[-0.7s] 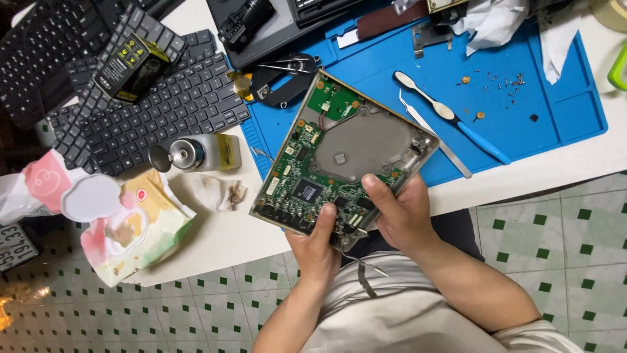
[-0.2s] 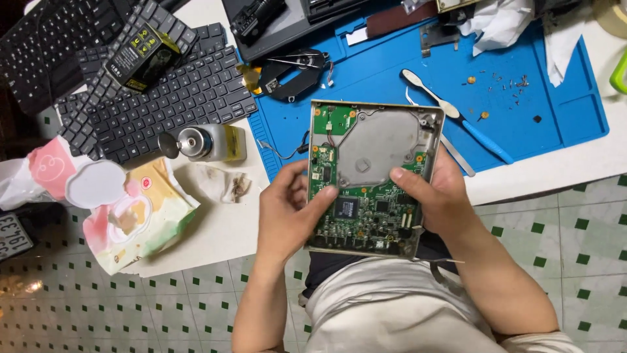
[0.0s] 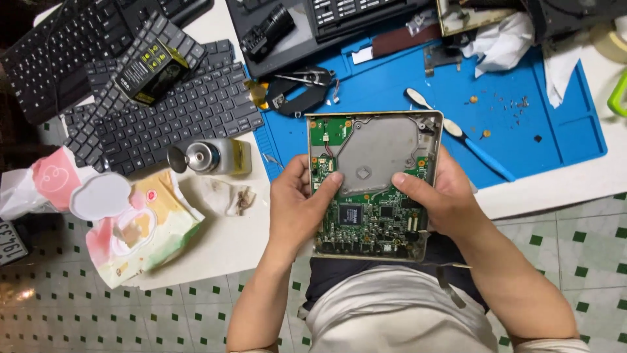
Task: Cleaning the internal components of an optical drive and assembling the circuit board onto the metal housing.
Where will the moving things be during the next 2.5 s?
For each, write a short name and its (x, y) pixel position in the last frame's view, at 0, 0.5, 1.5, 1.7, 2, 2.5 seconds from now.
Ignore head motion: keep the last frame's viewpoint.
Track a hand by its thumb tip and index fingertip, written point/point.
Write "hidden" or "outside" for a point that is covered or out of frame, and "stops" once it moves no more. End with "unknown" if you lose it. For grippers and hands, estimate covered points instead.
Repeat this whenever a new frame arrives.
metal optical drive housing with green circuit board: (371, 186) (354, 118) (350, 121) (341, 130) (330, 126) (333, 129)
left hand: (332, 178)/(324, 165) (294, 126)/(273, 109) (311, 127)/(278, 97) (309, 128)/(291, 105) (301, 126)/(280, 98) (308, 129)/(282, 98)
right hand: (391, 177)/(396, 142) (382, 106)/(379, 74) (375, 110)/(369, 79) (366, 119)/(358, 85) (364, 98)/(345, 73) (373, 102)/(353, 74)

